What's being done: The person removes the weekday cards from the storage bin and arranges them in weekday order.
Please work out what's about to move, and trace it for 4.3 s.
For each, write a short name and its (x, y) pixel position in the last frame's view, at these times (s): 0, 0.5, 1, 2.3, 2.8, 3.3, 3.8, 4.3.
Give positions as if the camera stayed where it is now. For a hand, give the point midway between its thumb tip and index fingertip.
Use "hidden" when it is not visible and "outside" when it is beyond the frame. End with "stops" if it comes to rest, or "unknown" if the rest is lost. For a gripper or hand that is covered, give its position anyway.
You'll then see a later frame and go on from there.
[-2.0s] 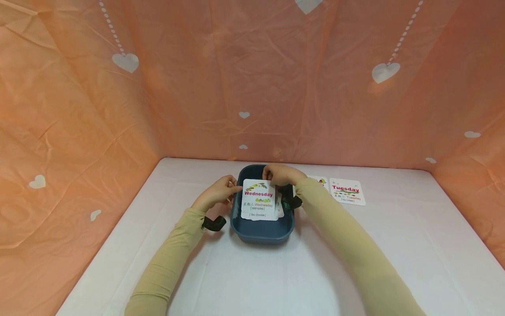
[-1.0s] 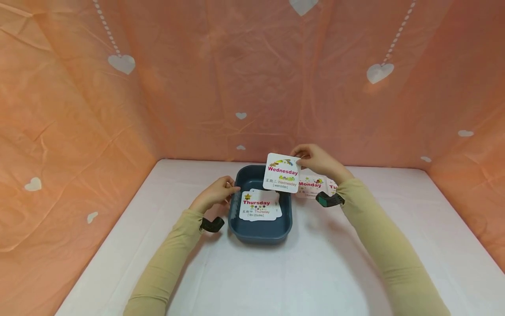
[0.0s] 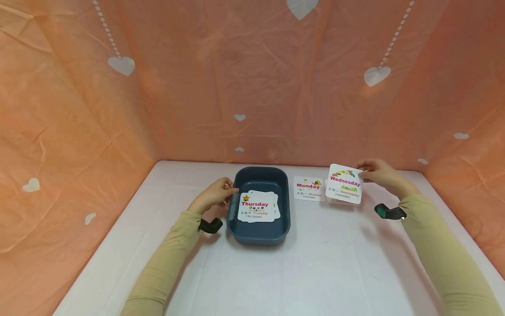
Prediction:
Wednesday flashcard: (344, 183) (369, 188) (378, 196) stops
right hand: (352, 171) (376, 177) (384, 185) (379, 187) (378, 187) (373, 168) (342, 159) unknown

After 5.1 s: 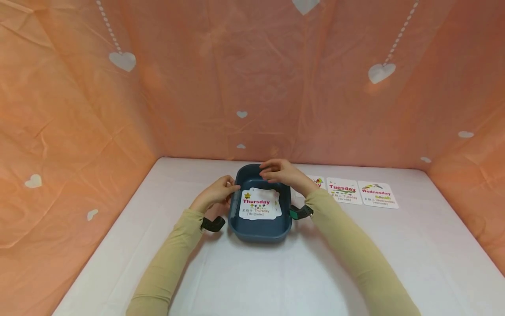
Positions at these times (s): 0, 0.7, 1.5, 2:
right hand: (259, 170) (255, 179) (255, 184) (254, 191)

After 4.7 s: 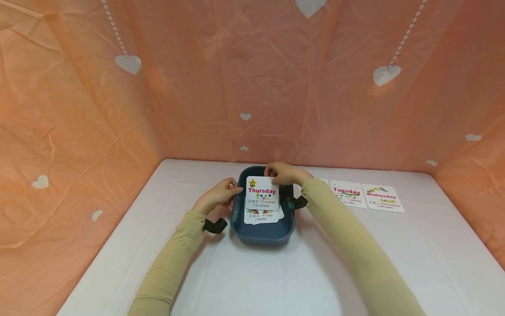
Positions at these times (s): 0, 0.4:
Thursday flashcard: (262, 193) (268, 182)
right hand: (267, 180) (275, 167)

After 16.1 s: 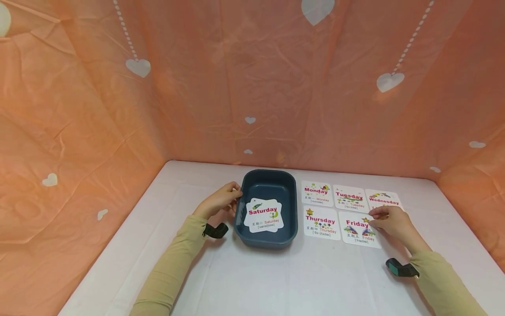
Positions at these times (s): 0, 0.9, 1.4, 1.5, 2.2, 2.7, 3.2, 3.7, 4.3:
right hand: (368, 220) (356, 200) (334, 188) (329, 186) (294, 180) (277, 178) (266, 182) (263, 193) (266, 195)

